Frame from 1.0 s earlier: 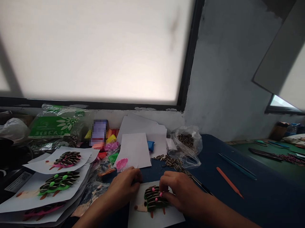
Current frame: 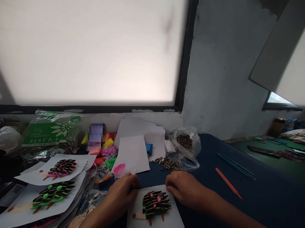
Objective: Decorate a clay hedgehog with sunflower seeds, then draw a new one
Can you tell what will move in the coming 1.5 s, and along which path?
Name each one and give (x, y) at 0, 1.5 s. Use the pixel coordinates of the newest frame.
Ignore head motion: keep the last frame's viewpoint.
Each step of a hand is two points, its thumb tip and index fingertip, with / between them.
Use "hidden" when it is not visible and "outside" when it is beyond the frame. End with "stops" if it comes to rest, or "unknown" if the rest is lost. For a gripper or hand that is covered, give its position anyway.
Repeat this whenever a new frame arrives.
paper card with seed-covered clay hedgehog and pink dots: (154, 206) (149, 189)
left hand: (131, 191)/(138, 190) (127, 179)/(136, 175)
right hand: (170, 185)/(168, 191) (158, 181)/(160, 188)

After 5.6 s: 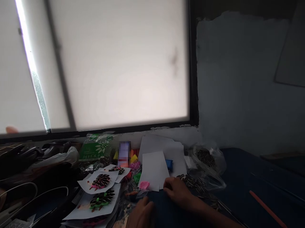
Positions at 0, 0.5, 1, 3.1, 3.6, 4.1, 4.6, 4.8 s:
blank white paper sheet: (155, 170) (154, 171) (153, 173) outside outside outside outside outside
black pen: hidden hidden hidden hidden (180, 205) (180, 215) stops
left hand: (150, 213)/(156, 212) (159, 205)/(158, 190) (155, 204)/(160, 195) outside/(168, 209) outside/(164, 212) outside/(166, 213) outside/(164, 212) outside/(163, 213)
right hand: (166, 189)/(163, 191) (156, 172)/(158, 167) (154, 168)/(155, 163) outside (176, 218)/(172, 216) (169, 227)/(172, 224) (169, 225)/(173, 227) (169, 227)/outside

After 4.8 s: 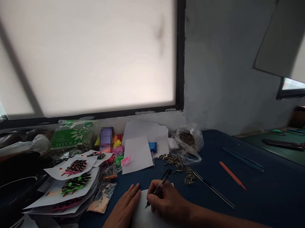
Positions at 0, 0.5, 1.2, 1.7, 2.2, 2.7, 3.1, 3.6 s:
black pen: (159, 187) (158, 189) (158, 188) (158, 188) (158, 186) (157, 186) (154, 192) (154, 192)
right hand: (146, 198)/(149, 199) (145, 197)/(148, 200) (144, 197)/(148, 199) (143, 197)/(148, 198) (143, 194)/(148, 195) (142, 195)/(146, 197) (141, 203)/(145, 205) (142, 204)/(144, 205)

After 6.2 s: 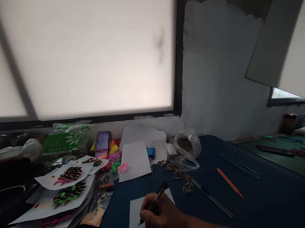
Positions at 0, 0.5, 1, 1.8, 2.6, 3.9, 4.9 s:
blank white paper sheet: (152, 212) (152, 212) (152, 212) (152, 212) (154, 218) (153, 218) (151, 215)
black pen: (153, 203) (153, 203) (157, 194) (155, 197) (156, 196) (155, 190) (153, 193)
pink cloth: hidden hidden (113, 206) hidden outside stops
right hand: (139, 217)/(142, 215) (139, 218)/(141, 218) (141, 200)/(146, 205) (140, 205)/(145, 209) (142, 204)/(145, 210) (140, 198)/(145, 202) (139, 203)/(143, 207)

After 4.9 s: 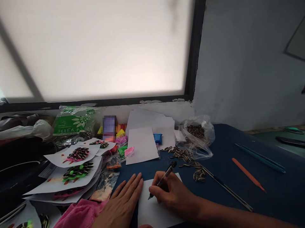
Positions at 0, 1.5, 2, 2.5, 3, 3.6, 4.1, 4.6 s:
left hand: outside/(148, 181) (148, 221)/(145, 179) (148, 223)/(144, 181) (148, 222)/(146, 180) (149, 222)/(146, 180) (149, 223)/(146, 180) (151, 222)/(144, 180) (149, 227)/(146, 180)

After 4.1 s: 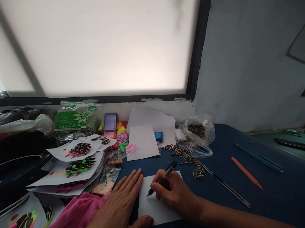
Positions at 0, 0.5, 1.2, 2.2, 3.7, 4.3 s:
left hand: (152, 216)/(145, 176) (150, 220)/(147, 176) (150, 218)/(147, 177) (149, 216)/(147, 177) (147, 211)/(147, 177) (148, 211)/(147, 178)

